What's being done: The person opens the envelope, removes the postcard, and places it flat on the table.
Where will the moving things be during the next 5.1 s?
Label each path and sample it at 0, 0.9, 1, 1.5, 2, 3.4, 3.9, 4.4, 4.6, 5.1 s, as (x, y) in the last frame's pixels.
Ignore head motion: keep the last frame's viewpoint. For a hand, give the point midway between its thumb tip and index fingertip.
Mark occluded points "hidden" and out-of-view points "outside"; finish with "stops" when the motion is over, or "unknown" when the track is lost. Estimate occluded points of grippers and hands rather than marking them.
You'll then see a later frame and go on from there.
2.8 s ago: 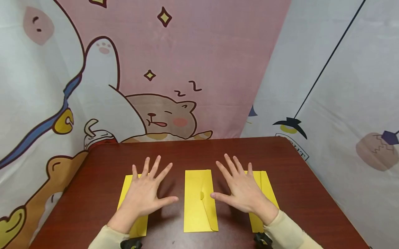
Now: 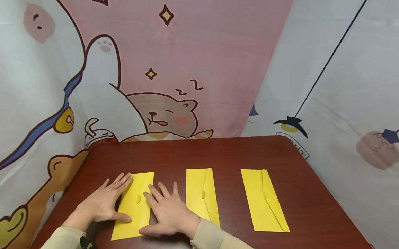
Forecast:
right hand: (145, 209) (137, 220) (138, 219) (138, 220) (143, 215) (157, 207) stops

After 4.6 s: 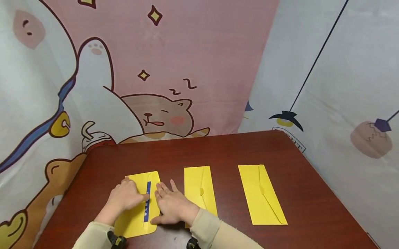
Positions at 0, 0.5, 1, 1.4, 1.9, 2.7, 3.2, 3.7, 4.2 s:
right hand: (156, 207) (155, 208) (151, 202) (148, 204) (148, 205) (155, 205) unknown

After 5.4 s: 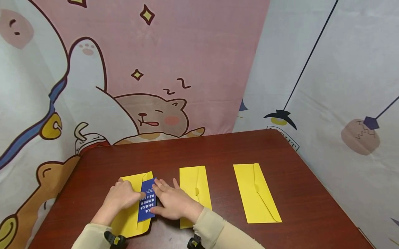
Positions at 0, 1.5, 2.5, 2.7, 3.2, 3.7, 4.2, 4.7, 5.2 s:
blue postcard with white text: (147, 200) (144, 199) (156, 195) (159, 192) (164, 189) (168, 186) (169, 186) (165, 191) (155, 197)
right hand: (155, 197) (157, 197) (169, 191) (172, 190) (177, 187) (182, 184) (184, 185) (179, 189) (174, 195)

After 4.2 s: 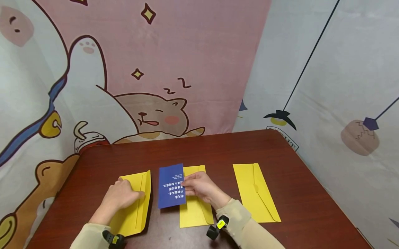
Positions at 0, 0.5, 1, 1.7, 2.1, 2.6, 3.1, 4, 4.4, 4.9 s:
blue postcard with white text: (171, 185) (167, 190) (159, 196) (156, 199) (157, 200) (159, 188) stops
left hand: (140, 195) (140, 195) (139, 195) (139, 194) (139, 194) (136, 188) (137, 178) (170, 177) (180, 184) (192, 194)
right hand: (184, 184) (179, 189) (174, 195) (173, 199) (173, 200) (177, 193) (185, 186) (194, 181) (196, 185) (197, 193)

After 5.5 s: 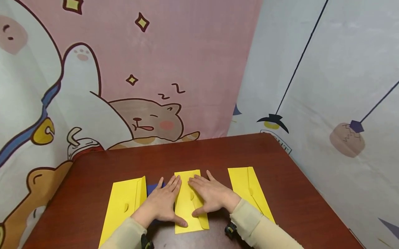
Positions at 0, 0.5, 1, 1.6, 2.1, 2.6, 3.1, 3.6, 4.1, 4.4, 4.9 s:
right hand: (194, 198) (195, 196) (201, 193) (209, 193) (212, 195) (213, 197) (213, 197) (209, 195) (206, 196) stops

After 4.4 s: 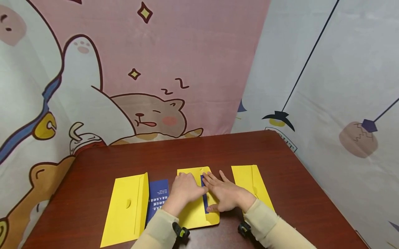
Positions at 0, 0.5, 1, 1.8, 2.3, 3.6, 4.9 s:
right hand: (208, 195) (207, 193) (207, 194) (205, 196) (208, 195) (220, 193) (220, 183)

